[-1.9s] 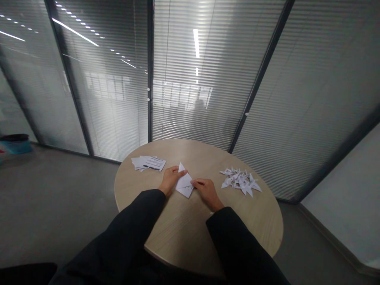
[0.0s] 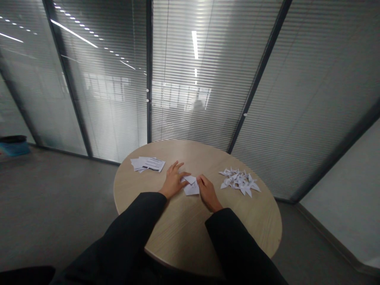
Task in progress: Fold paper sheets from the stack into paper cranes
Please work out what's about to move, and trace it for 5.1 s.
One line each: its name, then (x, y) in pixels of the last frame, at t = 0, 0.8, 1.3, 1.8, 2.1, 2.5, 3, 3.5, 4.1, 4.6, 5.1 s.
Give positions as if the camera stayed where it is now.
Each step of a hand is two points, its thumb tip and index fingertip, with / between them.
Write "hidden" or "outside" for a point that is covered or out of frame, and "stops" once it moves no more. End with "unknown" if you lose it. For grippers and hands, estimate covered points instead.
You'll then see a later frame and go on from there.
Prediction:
partly folded printed white paper sheet: (191, 185) (186, 179) (185, 174) (185, 172) (185, 171) (187, 170) (189, 170) (192, 173) (191, 175) stops
left hand: (187, 182)/(191, 175) (186, 178)/(185, 177) (184, 175)/(186, 171) (182, 173)/(187, 168) (183, 174)/(187, 168) (182, 172)/(186, 168) (191, 176)/(193, 170) (192, 180)/(194, 173) (190, 177)/(190, 170) (192, 178)/(191, 172) (187, 171)/(187, 170)
right hand: (197, 177)/(198, 184) (188, 188)/(183, 178) (191, 183)/(187, 184) (186, 187)/(183, 185) (184, 187)/(184, 185) (187, 183)/(185, 183) (194, 178)/(194, 181) (193, 179)/(200, 170) (192, 180)/(195, 175) (190, 182)/(191, 178) (191, 182)/(191, 177)

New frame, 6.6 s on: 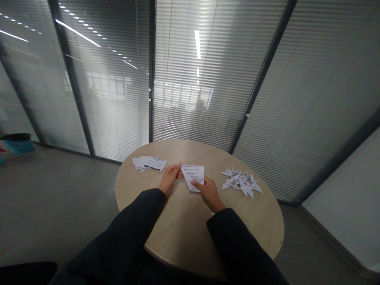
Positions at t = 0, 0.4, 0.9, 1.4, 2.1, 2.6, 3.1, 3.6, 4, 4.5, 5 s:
left hand: (183, 164)/(186, 169) (181, 163)/(184, 171) (179, 163)/(181, 170) (191, 173)/(192, 174) (186, 169)/(188, 171) (183, 165)/(183, 172) (178, 163)/(178, 175) (190, 171)/(190, 177) (190, 171)/(189, 176) (191, 174)/(189, 181) (193, 177)/(191, 181)

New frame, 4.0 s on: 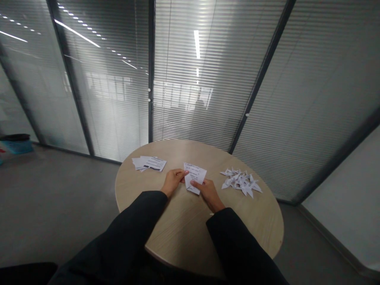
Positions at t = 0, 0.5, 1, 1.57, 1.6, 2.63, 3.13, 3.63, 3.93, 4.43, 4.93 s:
partly folded printed white paper sheet: (195, 177) (196, 176) (198, 173) (196, 172) (196, 172) (192, 180) (190, 181) (186, 182) (184, 183) (183, 183) (186, 187)
right hand: (191, 182)/(191, 178) (192, 181)/(192, 178) (194, 179)/(194, 176) (195, 178)/(193, 176) (195, 177)/(193, 176) (197, 176)/(195, 172) (196, 178)/(193, 169) (193, 183)/(185, 174) (190, 185)/(183, 178) (191, 187)/(182, 176) (189, 181)/(188, 185)

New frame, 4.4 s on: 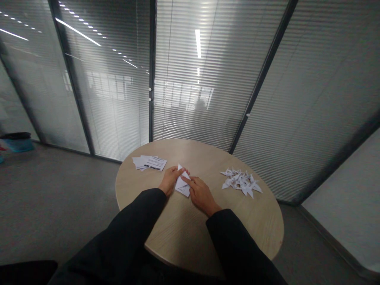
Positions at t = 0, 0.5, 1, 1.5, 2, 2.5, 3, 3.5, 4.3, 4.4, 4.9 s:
partly folded printed white paper sheet: (183, 182) (186, 186) (186, 188) (186, 188) (186, 189) (186, 189) (186, 189) (186, 190) stops
left hand: (186, 169)/(185, 171) (192, 174)/(191, 174) (192, 175)/(190, 174) (191, 173)/(190, 174) (189, 170)/(189, 173) (189, 171)/(190, 171) (188, 170)/(189, 173) (188, 169)/(189, 175) (188, 169)/(189, 175) (187, 169)/(188, 175) (190, 171)/(189, 177)
right hand: (191, 187)/(182, 176) (189, 180)/(188, 185) (188, 183)/(188, 187) (187, 186)/(187, 187) (186, 187)/(187, 188) (187, 187)/(187, 187) (187, 187)/(187, 188) (187, 188)/(187, 189) (187, 188)/(188, 189) (186, 189)/(188, 190) (188, 184)/(187, 187)

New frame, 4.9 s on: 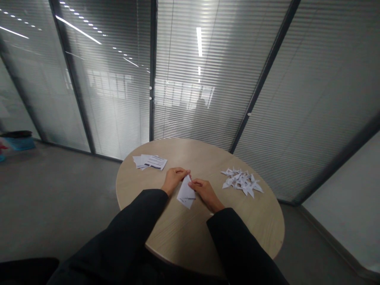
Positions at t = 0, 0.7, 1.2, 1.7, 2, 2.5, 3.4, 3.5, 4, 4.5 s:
left hand: (191, 170)/(190, 176) (190, 170)/(186, 177) (194, 176)/(188, 177) (194, 174)/(188, 178) (191, 170)/(189, 179) (191, 170)/(190, 180) (191, 171)/(186, 175) (191, 171)/(186, 175) (187, 167)/(182, 171) unknown
right hand: (189, 183)/(188, 186) (189, 185)/(189, 188) (189, 183)/(190, 187) (190, 182)/(190, 187) (189, 182)/(189, 188) (191, 182)/(192, 188) (191, 182)/(189, 186) (190, 181)/(189, 186) (191, 181)/(189, 186) (196, 178)/(194, 175)

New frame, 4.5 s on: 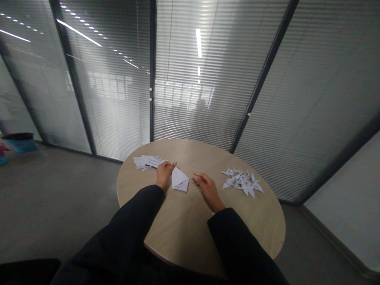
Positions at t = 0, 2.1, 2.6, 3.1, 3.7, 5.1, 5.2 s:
right hand: (196, 178)/(193, 175) (188, 184)/(186, 176) (190, 184)/(187, 183) (183, 187)/(182, 186) (184, 184)/(184, 185) (191, 181)/(184, 177) (192, 180)/(186, 178)

